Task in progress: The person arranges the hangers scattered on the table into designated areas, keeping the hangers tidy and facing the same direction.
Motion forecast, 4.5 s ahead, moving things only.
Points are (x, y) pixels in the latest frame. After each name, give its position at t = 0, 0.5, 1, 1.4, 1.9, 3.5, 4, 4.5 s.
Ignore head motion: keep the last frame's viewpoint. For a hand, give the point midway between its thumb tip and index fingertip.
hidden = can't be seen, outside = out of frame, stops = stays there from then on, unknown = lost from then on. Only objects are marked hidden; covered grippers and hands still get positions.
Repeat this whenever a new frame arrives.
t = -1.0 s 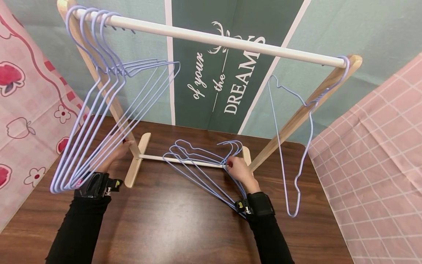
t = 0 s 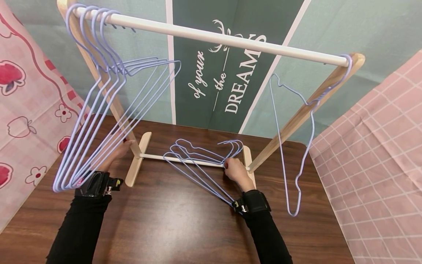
lavender wire hanger: (215, 175) (215, 174) (214, 176) (215, 178) (214, 178) (215, 172) (219, 165) (226, 161)
right hand: (232, 170) (233, 171) (233, 172) (236, 173) (234, 174) (233, 167) (237, 161) (245, 156)

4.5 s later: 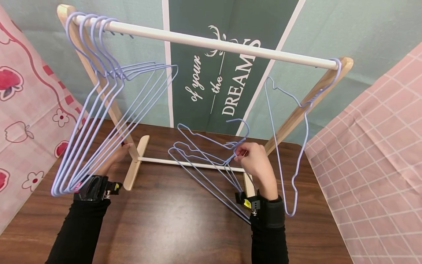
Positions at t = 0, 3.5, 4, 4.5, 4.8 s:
lavender wire hanger: (224, 163) (277, 117) (277, 120) stops
right hand: (241, 157) (295, 114) stops

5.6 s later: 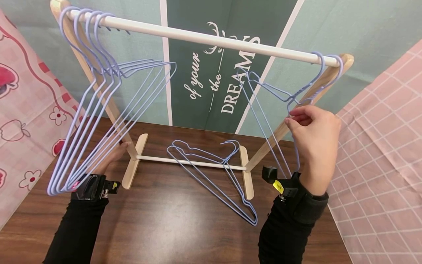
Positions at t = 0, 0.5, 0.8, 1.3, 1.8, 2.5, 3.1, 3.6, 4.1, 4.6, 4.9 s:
right hand: (296, 115) (282, 122) (273, 128) (254, 139) (236, 149) (225, 160) (229, 164) (230, 168) (232, 171) (230, 171) (229, 170)

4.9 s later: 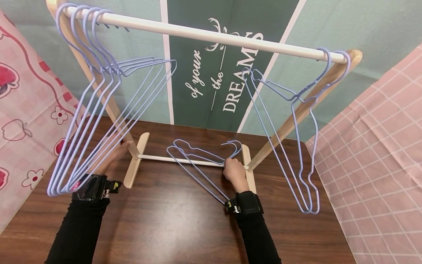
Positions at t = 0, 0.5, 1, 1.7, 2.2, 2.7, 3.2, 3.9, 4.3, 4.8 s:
lavender wire hanger: (213, 175) (213, 175) (214, 173) (215, 173) (213, 172) (211, 172) (211, 171) (214, 168) (218, 164) (221, 161)
right hand: (231, 169) (231, 171) (235, 169) (234, 169) (232, 169) (229, 168) (227, 168) (229, 166) (234, 163) (239, 159)

